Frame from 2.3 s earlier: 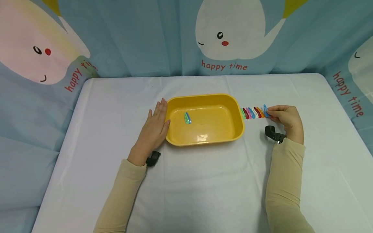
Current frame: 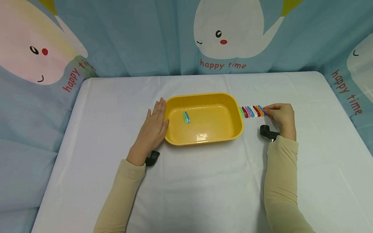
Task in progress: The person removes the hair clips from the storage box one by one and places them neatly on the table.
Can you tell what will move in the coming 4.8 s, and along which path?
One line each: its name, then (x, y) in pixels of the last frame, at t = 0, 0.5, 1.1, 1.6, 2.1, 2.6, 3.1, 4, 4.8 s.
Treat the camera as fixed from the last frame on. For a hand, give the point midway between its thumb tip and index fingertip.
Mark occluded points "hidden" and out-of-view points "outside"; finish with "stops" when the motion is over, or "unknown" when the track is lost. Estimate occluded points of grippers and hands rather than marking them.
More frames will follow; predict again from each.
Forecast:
right hand: (262, 109) (261, 109) (264, 109) (265, 107) (265, 104) (264, 99) (259, 96) (248, 97) (235, 100)

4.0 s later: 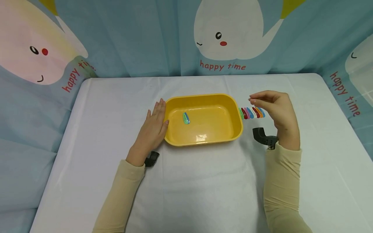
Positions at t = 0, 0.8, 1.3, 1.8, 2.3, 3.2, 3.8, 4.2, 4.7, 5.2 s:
right hand: (248, 98) (235, 101) (229, 104) (213, 107) (197, 109) (185, 115) (185, 118) stops

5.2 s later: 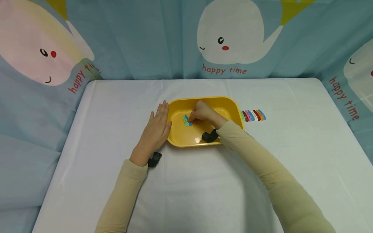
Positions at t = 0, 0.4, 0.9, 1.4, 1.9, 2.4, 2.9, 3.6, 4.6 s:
blue hair clip: (188, 120) (189, 119) (190, 118) (194, 114) (200, 112) (208, 112) (216, 112) (225, 111) (243, 105)
right hand: (185, 121) (186, 121) (186, 119) (192, 114) (199, 112) (207, 113) (215, 113) (224, 112) (243, 107)

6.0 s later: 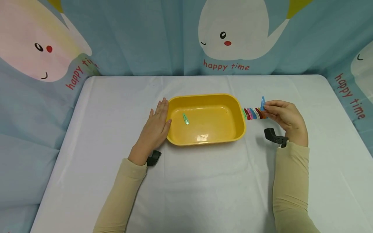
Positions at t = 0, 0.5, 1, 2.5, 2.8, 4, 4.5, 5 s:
blue hair clip: (263, 104) (268, 107) (269, 111) (268, 112) stops
right hand: (262, 105) (269, 107) (270, 111) (268, 112) (268, 112) (270, 110) (264, 108) (262, 105)

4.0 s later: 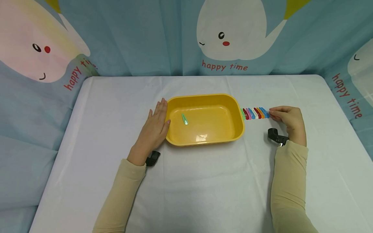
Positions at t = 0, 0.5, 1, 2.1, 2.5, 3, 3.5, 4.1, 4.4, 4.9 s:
right hand: (268, 110) (263, 108) (260, 105) (255, 102) (250, 103) (244, 106) (228, 107) (205, 106) (192, 109) (183, 114)

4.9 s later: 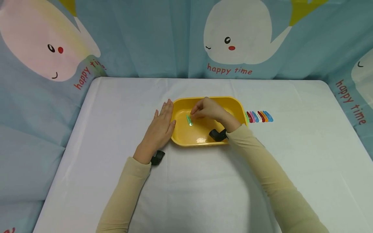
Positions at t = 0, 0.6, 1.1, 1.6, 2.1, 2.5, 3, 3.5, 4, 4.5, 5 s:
green hair clip: (189, 120) (189, 120) (189, 121) (191, 119) (190, 121) (193, 118) (200, 114) (208, 113) (214, 112) (223, 111) (234, 112)
right hand: (189, 116) (188, 120) (187, 122) (187, 121) (187, 121) (191, 118) (199, 114) (207, 113) (213, 112) (222, 111) (234, 112)

